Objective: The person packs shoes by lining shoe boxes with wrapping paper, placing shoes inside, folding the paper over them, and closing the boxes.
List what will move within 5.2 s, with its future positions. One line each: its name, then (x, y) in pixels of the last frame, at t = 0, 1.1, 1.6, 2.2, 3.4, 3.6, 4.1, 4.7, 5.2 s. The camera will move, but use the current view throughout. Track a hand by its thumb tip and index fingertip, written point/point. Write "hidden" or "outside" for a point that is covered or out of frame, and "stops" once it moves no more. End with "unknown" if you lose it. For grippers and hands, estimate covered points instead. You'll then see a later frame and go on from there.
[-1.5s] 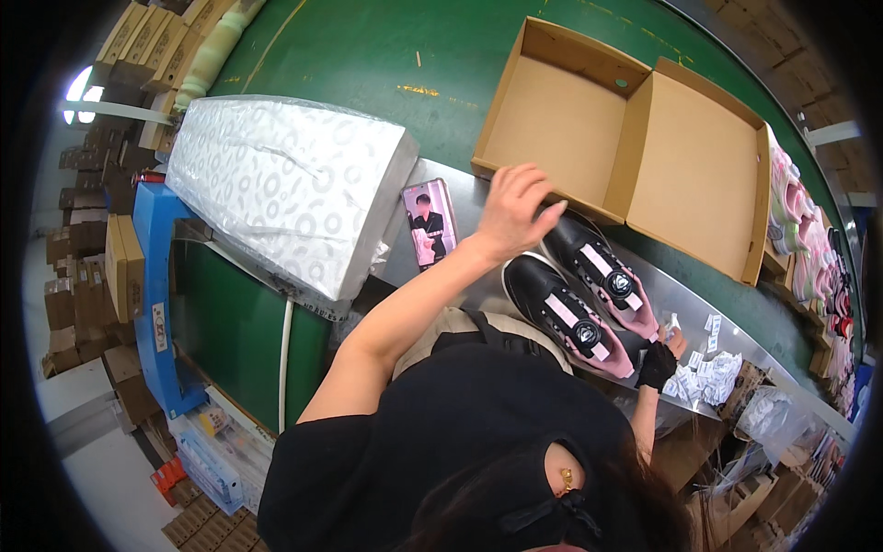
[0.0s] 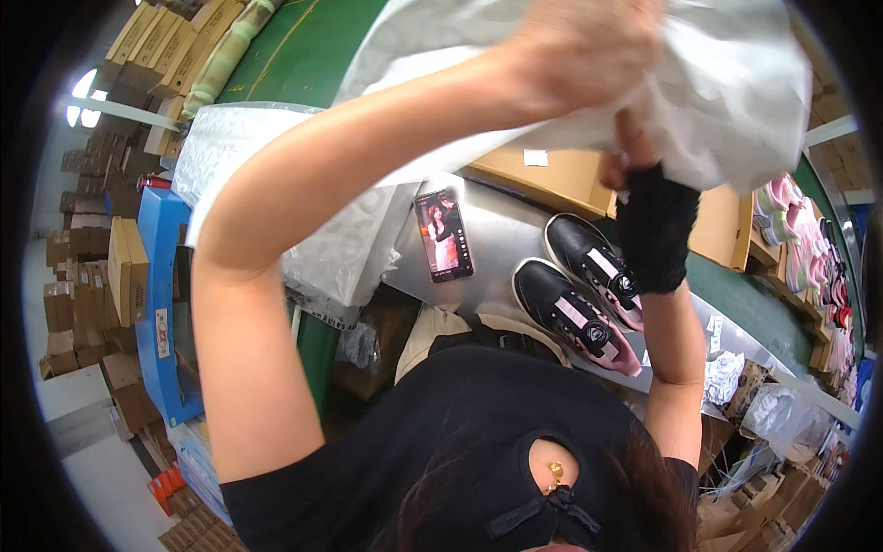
brown cardboard shoe box: (607, 190) (607, 190) (607, 190) (607, 190) (607, 190) (639, 106) (563, 100) (537, 91) (219, 280)
black and pink sneaker: (574, 317) (578, 300) (558, 115) hidden hidden hidden hidden hidden hidden
black and pink sneaker: (596, 269) (596, 269) (596, 269) (596, 269) (536, 90) (566, 128) hidden hidden hidden
pink and white sneaker: hidden hidden (751, 137) (751, 137) (751, 137) (751, 137) (751, 137) (751, 137) (720, 134)
white patterned wrapping paper sheet: (593, 90) (682, 160) (651, 102) (604, 126) (605, 119) (605, 119) hidden hidden hidden
left hand: (639, 58)/(637, 50) (511, 117)/(503, 117) (511, 66)/(507, 64) (557, 160)/(560, 137) (531, 81)/(527, 98) (566, 130)/(556, 144) (483, 113)/(476, 126) (410, 79)/(446, 88) (207, 334)/(235, 323)
right hand: (604, 156)/(622, 118) (578, 348)/(585, 328) (550, 135)/(560, 140) (666, 273)/(671, 277) (600, 256)/(590, 249) (618, 217)/(612, 223) (592, 197)/(586, 165) (679, 156)/(697, 128) (721, 186)/(738, 157)

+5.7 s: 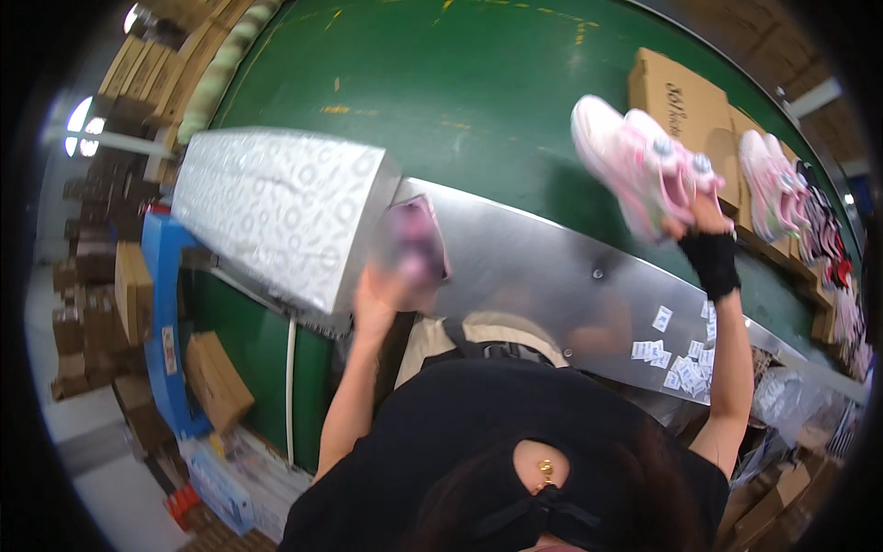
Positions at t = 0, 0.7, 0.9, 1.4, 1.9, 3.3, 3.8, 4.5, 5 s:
brown cardboard shoe box: (683, 121) (683, 121) (674, 123) (652, 158) (588, 156) stops
pink and white sneaker: (624, 166) (540, 313) (540, 313) (540, 313) (540, 313) (540, 313) (540, 313) (517, 296) (582, 133)
pink and white sneaker: (676, 163) (581, 279) stops
white patterned wrapping paper sheet: hidden hidden hidden hidden (276, 212) (577, 73) (644, 174) (665, 184) (617, 133)
left hand: (399, 276)/(372, 262) (429, 279)/(377, 247) (452, 281)/(402, 249) (556, 230)/(537, 198) (446, 224)/(437, 201) outside/(571, 1) (524, 151)/(524, 103) (500, 126)/(491, 131) (441, 54)/(443, 61)
right hand: (670, 222)/(683, 197) (654, 199)/(658, 161) (659, 173)/(660, 133) (759, 271)/(751, 261) (625, 163)/(637, 141) (551, 171)/(588, 101) (766, 289)/(786, 277) (556, 342)/(569, 328) (584, 157)/(589, 171)

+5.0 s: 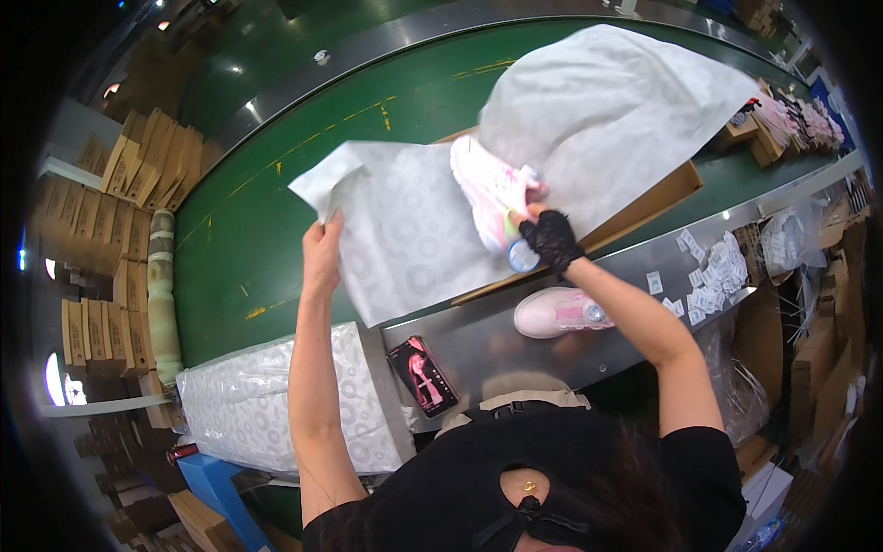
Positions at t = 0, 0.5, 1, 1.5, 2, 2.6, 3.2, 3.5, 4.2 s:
brown cardboard shoe box: (552, 207) (552, 207) (552, 207) (552, 207) (552, 207) (509, 175) (433, 214) (412, 246) (322, 532)
pink and white sneaker: (563, 313) (563, 313) (556, 316) (512, 349) (421, 295) (479, 202) hidden hidden hidden
white patterned wrapping paper sheet: (517, 166) (510, 189) (509, 199) (524, 180) (524, 180) (524, 180) hidden hidden hidden
left hand: (342, 213)/(346, 215) (406, 220)/(397, 206) (485, 244)/(467, 222) (542, 364)/(525, 324) (430, 346)/(403, 315) (461, 221)/(468, 222) (387, 236)/(406, 238) (354, 276)/(380, 266) (324, 546)/(339, 533)
right hand: (510, 218)/(520, 223) (562, 242)/(571, 210) (600, 319)/(598, 285) (562, 353)/(538, 318) (556, 304)/(551, 278) (549, 251)/(556, 244) (543, 231)/(506, 200) (535, 238)/(505, 198) unknown

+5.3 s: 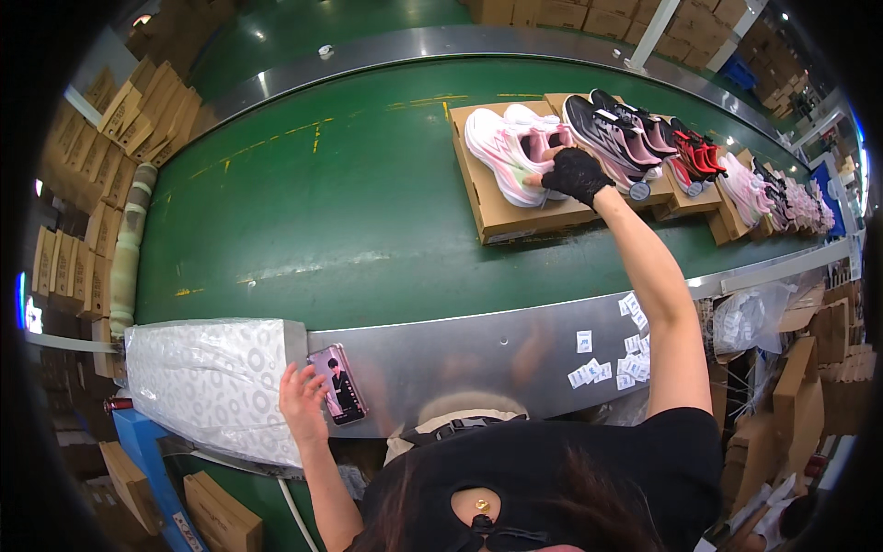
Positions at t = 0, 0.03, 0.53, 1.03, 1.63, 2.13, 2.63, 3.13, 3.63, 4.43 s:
brown cardboard shoe box: (517, 179) (517, 179) (517, 179) (492, 190) (466, 240) stops
pink and white sneaker: (502, 156) (503, 160) (449, 400) (452, 400) (452, 400) (452, 400) (452, 400) (452, 400) (452, 400) (409, 380)
pink and white sneaker: (538, 135) (540, 139) (436, 352) (449, 353) stops
white patterned wrapping paper sheet: hidden hidden hidden hidden (229, 395) (229, 395) (217, 402) (340, 249) (490, 232) (506, 204)
small white desiccant packet: hidden hidden hidden hidden (587, 342) (533, 279) (419, 253) hidden hidden hidden
left hand: (297, 373)/(298, 358) (305, 371)/(305, 357) (470, 322)/(454, 314) (491, 315)/(464, 296) (424, 324)/(408, 311) (262, 388)/(238, 381) (161, 394)/(165, 394) (393, 188)/(374, 164) (348, 264)/(329, 221) (341, 255)/(347, 261)
right hand: (523, 188)/(543, 169) (520, 192)/(541, 173) (502, 390)/(495, 370) (518, 245)/(512, 204) (583, 342)/(598, 329) (534, 300)/(540, 275) (474, 303)/(457, 289) (453, 254)/(456, 249) (715, 226)/(716, 221) (462, 392)/(465, 384)

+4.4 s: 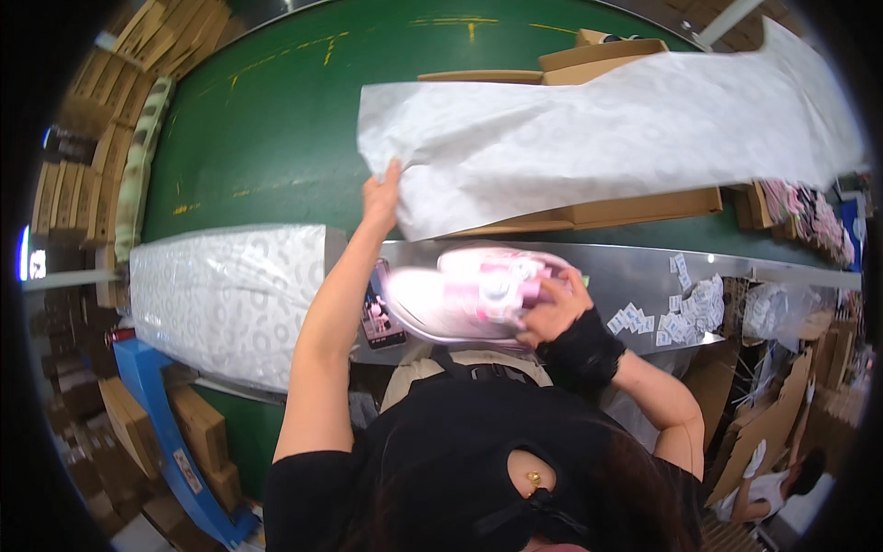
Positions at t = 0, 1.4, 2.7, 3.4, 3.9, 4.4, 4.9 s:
brown cardboard shoe box: (566, 152) (566, 152) (566, 152) (460, 144) (437, 150) (231, 385) (298, 521)
pink and white sneaker: (504, 262) (504, 262) (441, 139) hidden hidden hidden hidden
white patterned wrapping paper sheet: (593, 138) (519, 136) (518, 149) hidden hidden hidden hidden
left hand: (403, 159)/(406, 168) (458, 169)/(460, 136) (425, 168)/(418, 151) (394, 167)/(396, 166) (359, 152)/(394, 158) (232, 439)/(235, 405) (241, 420)/(250, 410)
right hand: (536, 322)/(539, 315) (546, 216)/(558, 185) (549, 271)/(562, 246) (532, 224)/(517, 198) (546, 171)/(517, 116) (538, 239)/(537, 207) (625, 123)/(623, 96)

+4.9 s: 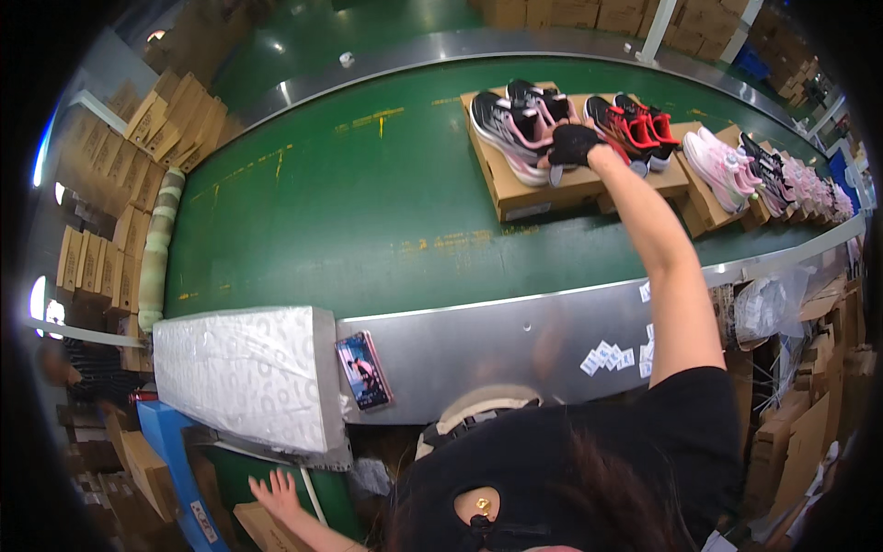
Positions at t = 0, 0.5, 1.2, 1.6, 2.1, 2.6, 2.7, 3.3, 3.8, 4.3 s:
brown cardboard shoe box: (531, 168) (531, 168) (531, 168) (492, 168) (475, 205) stops
black and pink sneaker: (508, 135) (459, 298) (475, 380) stops
black and pink sneaker: (545, 113) (498, 250) (473, 335) stops
white patterned wrapping paper sheet: hidden hidden hidden hidden (244, 385) (244, 385) (247, 389) (216, 356) (424, 192) (510, 171)
small white desiccant packet: hidden hidden hidden hidden (648, 278) (618, 268) (584, 263) (382, 243) stops
left hand: (250, 482)/(261, 477) (406, 273)/(389, 247) (475, 321)/(465, 318) (485, 284)/(457, 255) (415, 297)/(402, 287) (281, 383)/(263, 381) (277, 383)/(262, 380) (185, 324)/(195, 323) (421, 254)/(403, 202) (327, 223)/(317, 245)
right hand: (542, 170)/(538, 143) (527, 300)/(517, 264) (479, 277)/(475, 263) (501, 236)/(504, 194) (643, 277)/(652, 273) (610, 257)/(614, 247) (550, 234)/(564, 207) (407, 337)/(384, 281) (618, 145)/(619, 148) (676, 202)/(677, 211)

